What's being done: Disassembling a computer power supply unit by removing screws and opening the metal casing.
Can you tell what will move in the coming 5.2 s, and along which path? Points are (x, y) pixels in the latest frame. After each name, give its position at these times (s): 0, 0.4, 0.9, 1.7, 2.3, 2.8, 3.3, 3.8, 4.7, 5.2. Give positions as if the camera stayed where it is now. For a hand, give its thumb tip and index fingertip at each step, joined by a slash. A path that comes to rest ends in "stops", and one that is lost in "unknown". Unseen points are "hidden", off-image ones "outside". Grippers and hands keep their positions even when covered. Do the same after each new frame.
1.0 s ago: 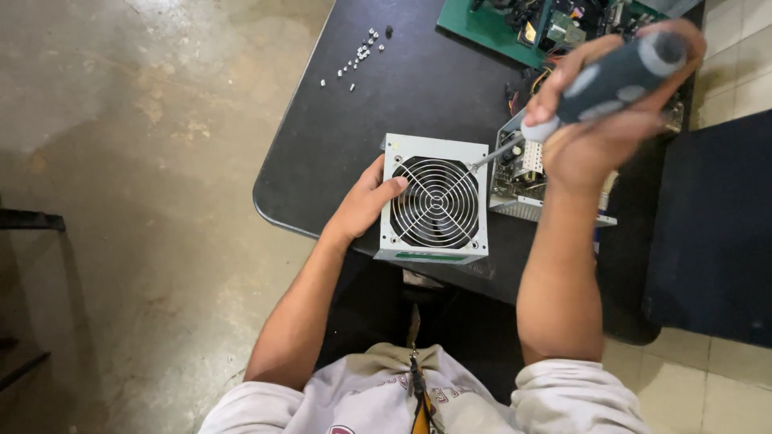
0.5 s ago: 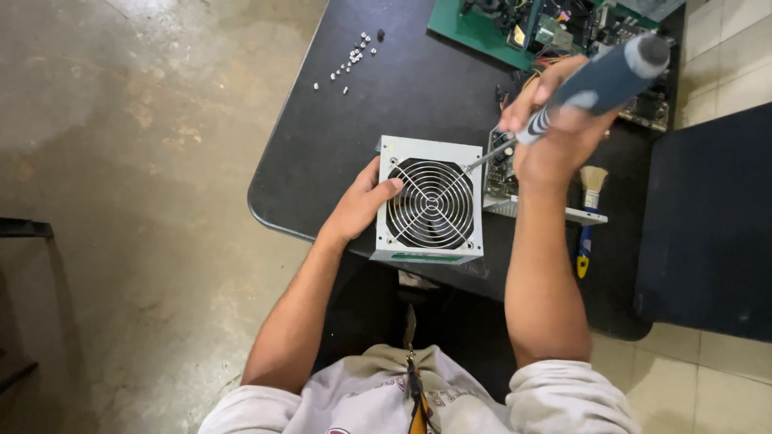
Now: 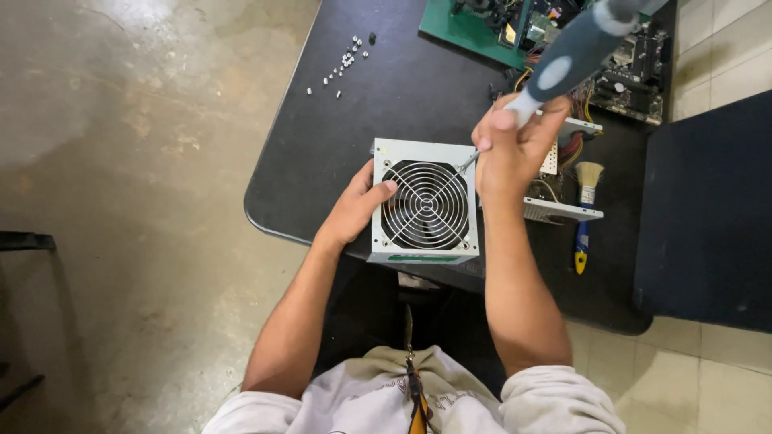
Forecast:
gray and teal screwdriver: (543, 84) (545, 103) (537, 93) (500, 161) (498, 188) (487, 155) (476, 159) (479, 156) (491, 167) (490, 173)
metal power supply cover with fan grille: (426, 205) (424, 204) (424, 202) (429, 194) (418, 196) (408, 195) stops
small silver screw: (458, 170) (460, 170) (460, 167) (459, 155) (450, 161) (444, 160) (440, 158) hidden hidden hidden
left hand: (394, 189)/(400, 164) (394, 191)/(398, 161) (394, 187)/(398, 159) (402, 179)/(389, 152) (394, 184)/(373, 179) (385, 186)/(361, 180) (418, 160)/(412, 132) (437, 160)/(439, 157) (332, 96)/(328, 92) (331, 80)/(335, 77)
right hand: (528, 107)/(541, 84) (542, 111)/(524, 102) (535, 90)/(505, 89) (475, 183)/(480, 173) (470, 205)/(473, 199) (459, 157)/(454, 165) (446, 156)/(449, 169) (448, 156)/(451, 168) (457, 168)/(456, 178) (456, 174)/(454, 178)

